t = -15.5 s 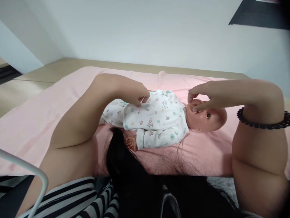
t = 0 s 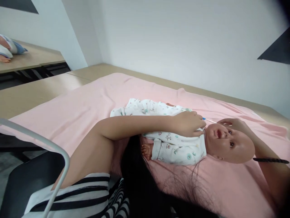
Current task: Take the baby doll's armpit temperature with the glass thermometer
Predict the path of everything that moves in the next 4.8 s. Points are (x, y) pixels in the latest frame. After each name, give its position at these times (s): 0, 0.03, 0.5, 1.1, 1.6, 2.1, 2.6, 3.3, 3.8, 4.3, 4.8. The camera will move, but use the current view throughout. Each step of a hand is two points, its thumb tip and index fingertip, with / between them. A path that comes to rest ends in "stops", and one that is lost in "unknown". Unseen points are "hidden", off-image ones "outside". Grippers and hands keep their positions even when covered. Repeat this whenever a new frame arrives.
left hand: (203, 134)/(198, 131) (203, 133)/(199, 132) (201, 130)/(203, 132) (204, 126)/(204, 127) (203, 129)/(201, 130) (200, 131)/(200, 132) (198, 129)/(200, 132) (196, 130)/(200, 131) (196, 129)/(197, 131) (194, 128)/(197, 126) (183, 125)/(187, 130)

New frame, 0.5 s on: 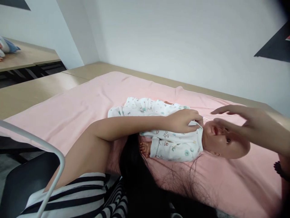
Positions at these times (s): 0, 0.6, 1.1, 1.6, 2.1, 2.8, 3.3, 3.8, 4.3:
left hand: (198, 127)/(200, 129) (201, 123)/(201, 124) (200, 126)/(198, 127) (197, 128)/(197, 129) (195, 126)/(197, 129) (193, 127)/(197, 128) (193, 126)/(194, 128) (191, 125)/(194, 123) (181, 122)/(185, 127)
right hand: (217, 120)/(213, 115) (202, 127)/(200, 127) (198, 128)/(203, 130) (200, 128)/(206, 132) (200, 127)/(204, 131) (198, 128)/(200, 132) (198, 129)/(206, 134) (202, 128)/(200, 126) (207, 127)/(200, 127)

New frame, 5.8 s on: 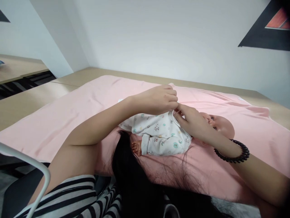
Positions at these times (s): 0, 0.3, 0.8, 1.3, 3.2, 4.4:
white patterned baby onesie: (153, 127) (154, 127) (153, 128) (153, 128) (157, 132) (152, 121)
left hand: (170, 103)/(166, 109) (168, 103)/(164, 111) (165, 114)/(164, 116) (162, 115)/(162, 117) (165, 114)/(168, 113) (153, 154)/(145, 147)
right hand: (174, 112)/(175, 116) (171, 114)/(173, 117) (169, 117)/(175, 124) (175, 115)/(173, 121) unknown

